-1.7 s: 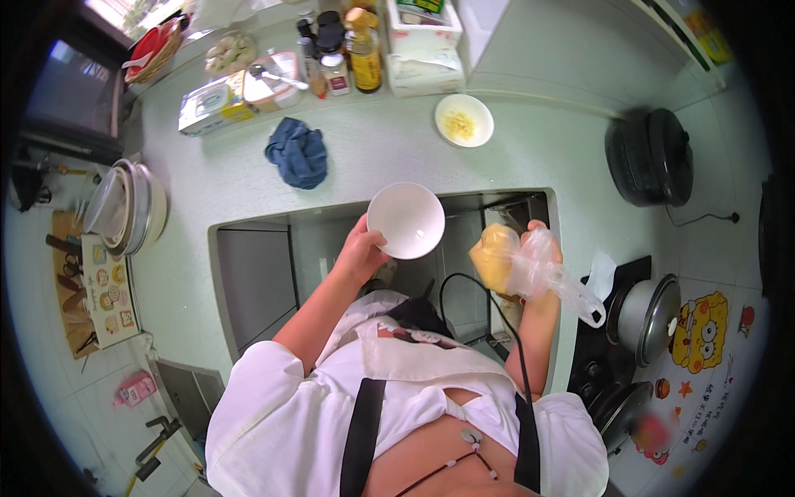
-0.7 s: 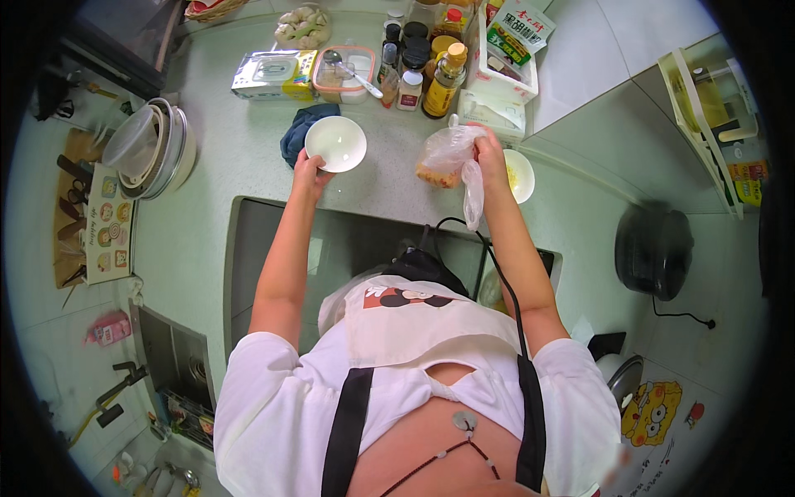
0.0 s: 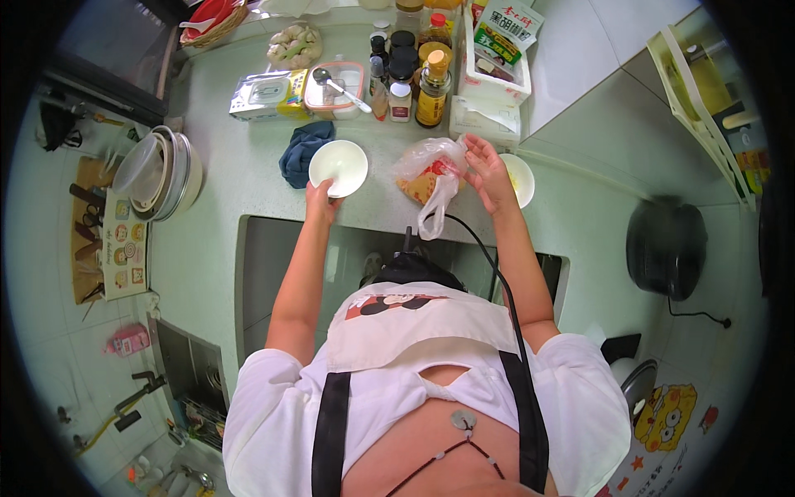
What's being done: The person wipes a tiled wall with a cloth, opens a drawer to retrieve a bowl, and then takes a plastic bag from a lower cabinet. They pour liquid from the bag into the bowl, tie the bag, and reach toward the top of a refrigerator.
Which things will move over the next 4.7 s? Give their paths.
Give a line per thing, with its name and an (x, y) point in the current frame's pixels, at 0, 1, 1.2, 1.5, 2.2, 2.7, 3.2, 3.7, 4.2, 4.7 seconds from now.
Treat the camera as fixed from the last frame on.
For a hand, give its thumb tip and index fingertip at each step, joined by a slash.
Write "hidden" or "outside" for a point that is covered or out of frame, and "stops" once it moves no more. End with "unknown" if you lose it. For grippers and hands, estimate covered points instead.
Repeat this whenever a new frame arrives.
plastic bag of yellow grain: (429, 175) (433, 178) (434, 181) (437, 176) (449, 181) (439, 179) (456, 183) (462, 172) (454, 182) (451, 178)
small white bowl of chopped ginger: (517, 181) (517, 181) (517, 181) (517, 181) (537, 180) (563, 186) stops
left hand: (332, 180)/(323, 169) (427, 181)/(427, 173) (423, 170)/(420, 163) (397, 154)/(392, 148) (419, 190)/(432, 173) (429, 181)/(430, 176) (422, 147)/(422, 146) (448, 175)/(458, 169) (421, 204)/(425, 204) (424, 184)/(420, 162)
right hand: (466, 157)/(468, 137) (453, 187)/(455, 170) (460, 176)/(462, 170) (497, 180)/(499, 179) (499, 190)/(502, 172) (463, 181)/(465, 175) (531, 199)/(529, 195) (483, 182)/(482, 169) (476, 198)/(496, 166) (483, 186)/(503, 153)

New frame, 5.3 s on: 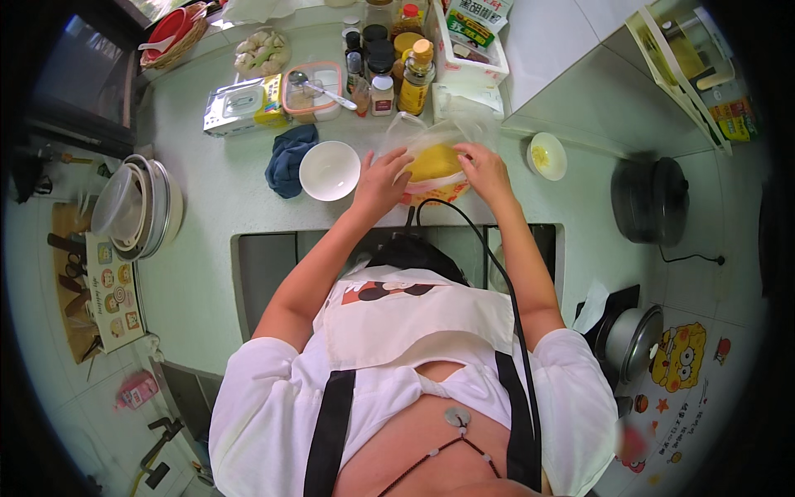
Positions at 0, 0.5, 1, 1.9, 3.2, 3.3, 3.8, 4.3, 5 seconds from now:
white ceramic bowl: (329, 170) (333, 169) (359, 160) (459, 149) (451, 155) (453, 155) (462, 155) (466, 150) (466, 148)
plastic bag of yellow grain: (435, 162) (438, 154) (445, 153) (427, 177) (423, 170) (423, 170) (424, 168) (418, 165) (426, 166)
left hand: (405, 177)/(406, 158) (311, 179)/(300, 173) (334, 172)/(334, 158) (405, 168)/(411, 147) (402, 165)/(406, 145) (406, 165)/(408, 143) (414, 162)/(416, 136) (391, 160)/(387, 136) (399, 161)/(399, 138)
right hand: (461, 158)/(459, 148) (411, 172)/(406, 165) (389, 177)/(388, 165) (476, 152)/(487, 137) (460, 163)/(475, 140) (463, 163)/(480, 137) (478, 164)/(486, 150) (487, 164)/(483, 151) (481, 157)/(493, 134)

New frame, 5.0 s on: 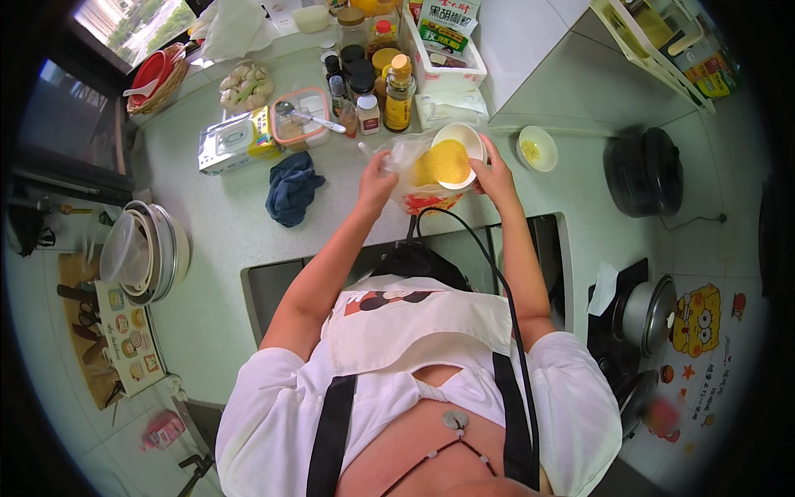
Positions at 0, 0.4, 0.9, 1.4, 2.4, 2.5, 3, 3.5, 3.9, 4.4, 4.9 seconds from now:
white ceramic bowl: (457, 155) (473, 155) (482, 150) (412, 164) (329, 192) (330, 189) (336, 193) stops
plastic bag of yellow grain: (421, 178) (424, 176) (430, 174) (437, 169) (437, 169) (437, 169) (436, 172) (429, 174) (442, 155) (450, 176) (434, 173)
left hand: (395, 176)/(391, 154) (395, 176)/(392, 154) (397, 173)/(390, 150) (350, 181)/(346, 164) (307, 210)/(306, 198) (316, 207)/(318, 195) (420, 197)/(391, 163) (412, 152)/(397, 152) (386, 126)/(402, 117) (474, 160)/(454, 142) (435, 125)/(445, 131)
right hand: (473, 161)/(481, 136) (494, 160)/(490, 152) (505, 156)/(487, 159) (442, 162)/(430, 164) (352, 191)/(357, 178) (359, 192)/(366, 180) (469, 183)/(468, 182) (469, 155)/(470, 145) (534, 98)/(524, 102) (484, 137)/(476, 132) (465, 123)/(461, 119)

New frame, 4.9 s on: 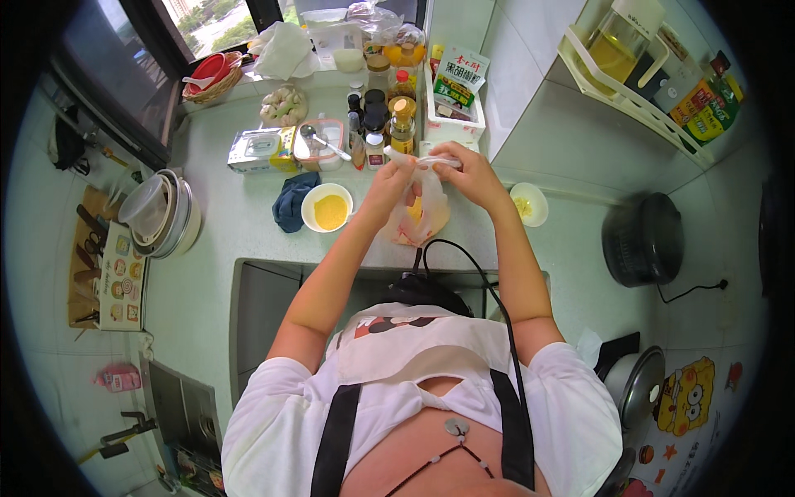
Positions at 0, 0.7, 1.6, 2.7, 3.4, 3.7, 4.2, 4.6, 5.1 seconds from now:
plastic bag of yellow grain: (417, 209) (422, 215) (412, 214) (414, 220) (423, 218) (424, 223) (424, 227) (417, 228) (460, 272)
left hand: (414, 160)/(425, 168) (441, 181)/(441, 177) (365, 181)/(384, 193) (419, 201)/(418, 186) (424, 198)/(420, 200) (422, 202)/(416, 203) (405, 217)/(397, 217) (392, 230)/(390, 221) (419, 256)/(421, 245)
right hand: (440, 160)/(439, 157) (452, 161)/(440, 159) (489, 150)/(485, 153) (428, 189)/(429, 191) (432, 197)/(432, 200) (435, 203)/(437, 197) (442, 202)/(458, 181) (437, 234)/(445, 220) (486, 288)/(489, 284)

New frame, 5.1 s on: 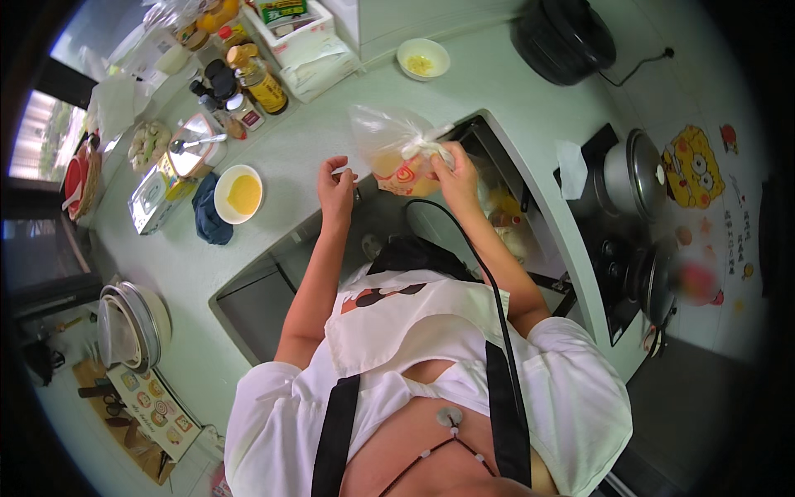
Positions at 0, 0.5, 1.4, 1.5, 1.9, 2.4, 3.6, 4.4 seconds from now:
plastic bag of yellow grain: (401, 159) (460, 233) (479, 178) (479, 178) (479, 178) (479, 178) (479, 178) hidden
dark-framed gray cabinet door: hidden (420, 151) (420, 151) (420, 151) (418, 157) (422, 154) (466, 176) (488, 186)
dark-framed gray cabinet door: hidden (524, 310) (524, 310) (524, 310) (524, 310) (524, 310) (518, 306) (524, 256)
left hand: (348, 170)/(344, 160) (417, 232)/(418, 229) (435, 203)/(435, 200) (430, 205)/(429, 200) (381, 189)/(365, 178) (390, 180)/(377, 164) (459, 229)/(445, 212) (497, 226)/(495, 222)
right hand: (433, 156)/(433, 151) (478, 241)/(478, 239) (492, 207)/(495, 208) (492, 209)/(492, 208) (474, 220)/(472, 215) (484, 240)/(482, 234) (509, 334)/(509, 334) (510, 244)/(508, 241)

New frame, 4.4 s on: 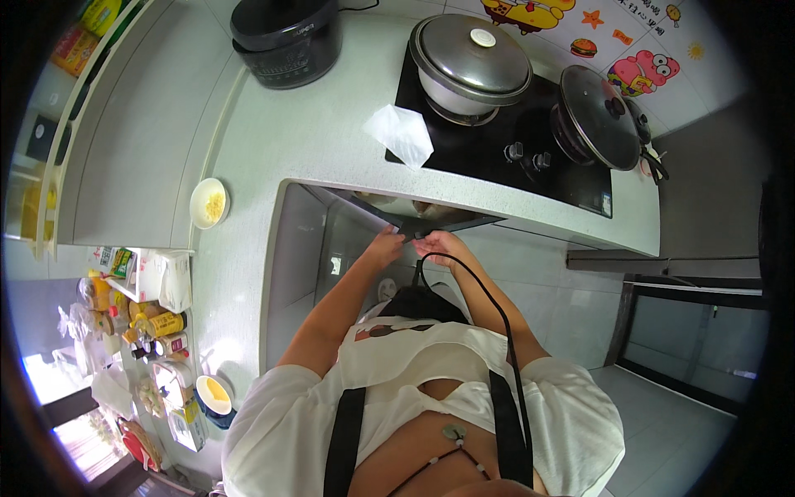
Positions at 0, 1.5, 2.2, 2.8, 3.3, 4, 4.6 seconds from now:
left hand: (401, 236)/(400, 230) (575, 256)/(581, 251) unknown
right hand: (426, 239)/(422, 237) (557, 272)/(557, 264) (729, 378)/(731, 374) unknown

